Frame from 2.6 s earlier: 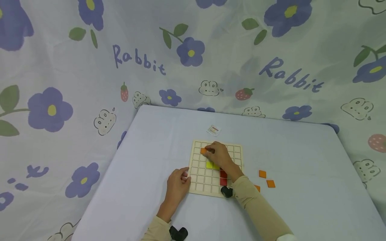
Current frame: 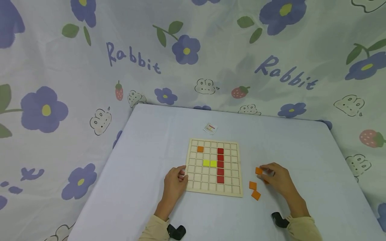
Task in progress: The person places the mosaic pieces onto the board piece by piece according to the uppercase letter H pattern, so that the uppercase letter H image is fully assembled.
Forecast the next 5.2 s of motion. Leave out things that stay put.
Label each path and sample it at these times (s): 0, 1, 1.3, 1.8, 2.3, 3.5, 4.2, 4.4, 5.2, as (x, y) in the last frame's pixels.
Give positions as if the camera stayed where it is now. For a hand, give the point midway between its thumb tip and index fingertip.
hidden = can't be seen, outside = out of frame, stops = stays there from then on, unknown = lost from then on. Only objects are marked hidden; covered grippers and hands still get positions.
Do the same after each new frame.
orange square tile: (259, 171) (259, 171) (259, 169) (256, 167) (243, 163) (210, 156) (202, 156) stops
right hand: (258, 174) (259, 174) (259, 173) (256, 170) (243, 165) (207, 158) (199, 158) stops

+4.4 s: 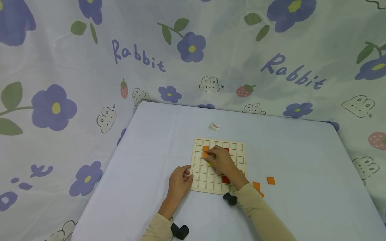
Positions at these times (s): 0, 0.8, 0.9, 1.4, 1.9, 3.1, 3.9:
right hand: (202, 157) (201, 157) (202, 157) (213, 157) (239, 166) (271, 183) (270, 182)

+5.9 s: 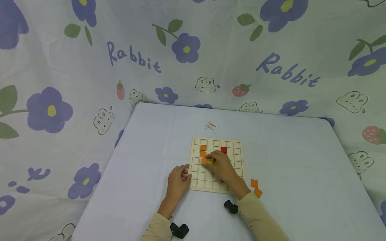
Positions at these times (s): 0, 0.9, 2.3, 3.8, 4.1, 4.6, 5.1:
right hand: (201, 163) (199, 163) (201, 161) (252, 183) (253, 185) (256, 184) (256, 184)

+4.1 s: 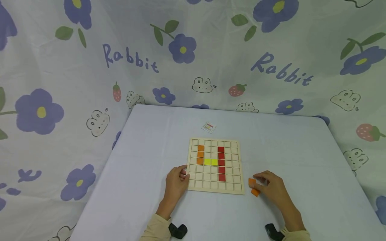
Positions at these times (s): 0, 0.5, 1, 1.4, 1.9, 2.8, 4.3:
orange square tile: (252, 182) (254, 179) (254, 178) (251, 174) (217, 168) (204, 169) (201, 168)
right hand: (250, 183) (252, 182) (253, 181) (249, 176) (214, 170) (199, 171) (197, 170)

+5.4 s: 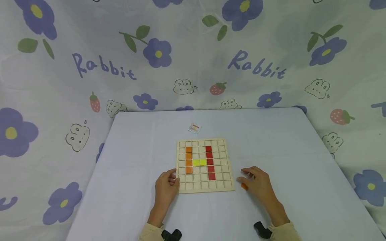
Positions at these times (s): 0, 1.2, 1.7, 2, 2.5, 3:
orange square tile: (245, 185) (246, 187) (234, 181) (219, 177) (196, 179) (189, 180)
right hand: (237, 177) (246, 193) (233, 186) (217, 181) (192, 182) (186, 183)

